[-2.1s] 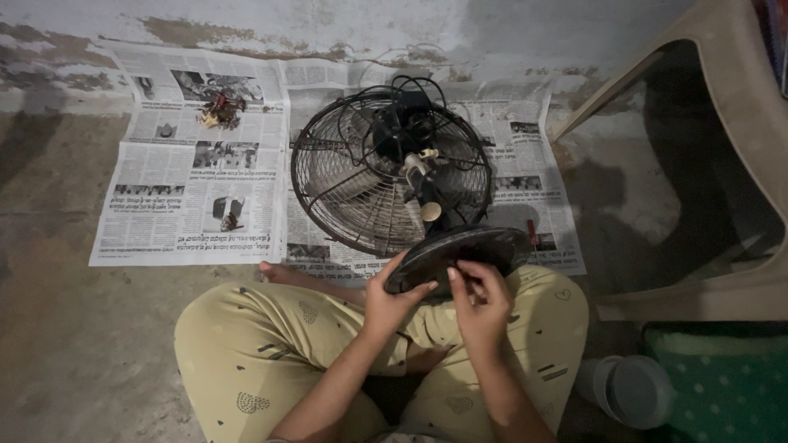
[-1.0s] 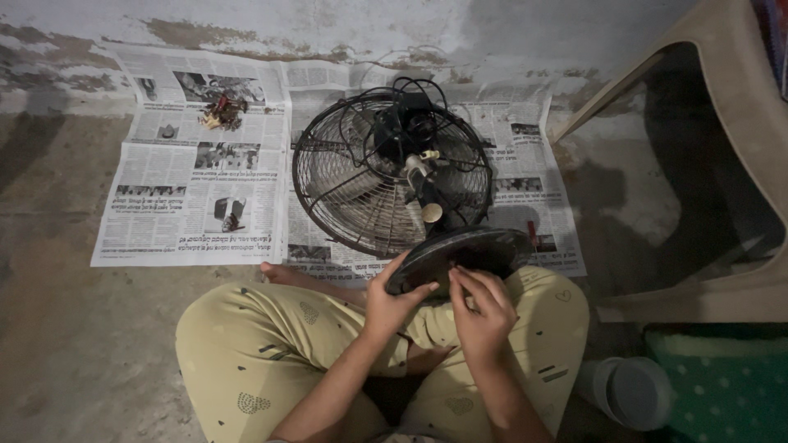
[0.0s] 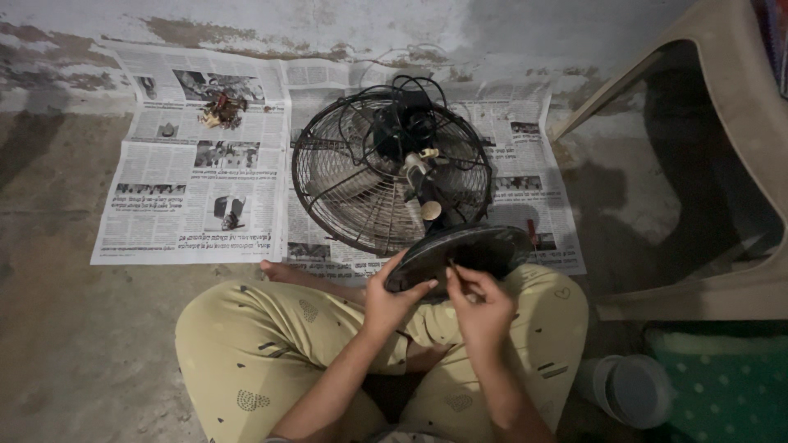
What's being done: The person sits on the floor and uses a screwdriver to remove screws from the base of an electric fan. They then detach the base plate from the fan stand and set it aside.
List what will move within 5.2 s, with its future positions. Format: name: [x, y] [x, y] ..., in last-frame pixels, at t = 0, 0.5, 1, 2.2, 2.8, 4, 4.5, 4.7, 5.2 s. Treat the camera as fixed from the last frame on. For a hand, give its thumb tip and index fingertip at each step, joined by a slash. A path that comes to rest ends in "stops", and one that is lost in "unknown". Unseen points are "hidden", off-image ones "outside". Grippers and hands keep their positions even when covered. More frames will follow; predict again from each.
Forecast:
black electric table fan: [415, 185] [415, 185] [415, 186] [414, 185] [413, 185] [413, 186] [405, 189] [401, 192] [399, 196]
small dark screw: [451, 262] [452, 262] [450, 263] [449, 265] [451, 267] [455, 271] [279, 239] [234, 215] [245, 230]
right hand: [452, 274]/[458, 264] [455, 277]/[457, 266] [451, 276]/[456, 269] [457, 271]/[456, 264] [454, 276]/[456, 268] [456, 280]/[466, 265] [281, 251]/[286, 242] [235, 224]/[239, 220] [245, 234]/[248, 223]

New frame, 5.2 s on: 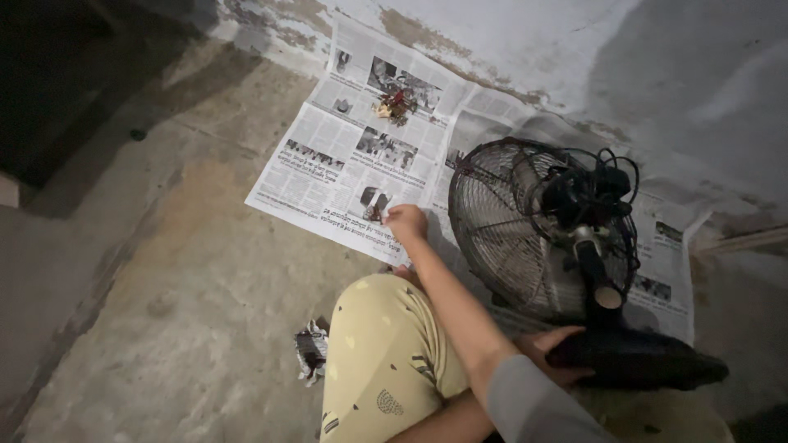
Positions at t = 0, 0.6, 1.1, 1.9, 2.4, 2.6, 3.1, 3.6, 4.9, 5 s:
black electric table fan: [576, 256] [586, 258] [595, 255] [601, 259] [608, 263] [622, 268] [621, 271] [619, 272] [611, 265] [613, 266]
left hand: [587, 375]/[581, 326] [581, 372]/[566, 325] [575, 364]/[551, 327] [582, 359]/[562, 319] [590, 369]/[586, 320] [592, 372]/[592, 322] [591, 374]/[593, 325] [589, 374]/[584, 324] [591, 369]/[583, 325] [593, 368]/[584, 326]
right hand: [382, 221]/[388, 211] [576, 361]/[571, 346] [649, 363]/[665, 334] [657, 367]/[658, 345] [652, 379]/[689, 365] [624, 421]/[646, 411] outside outside [613, 375]/[633, 374] [612, 373]/[631, 373]

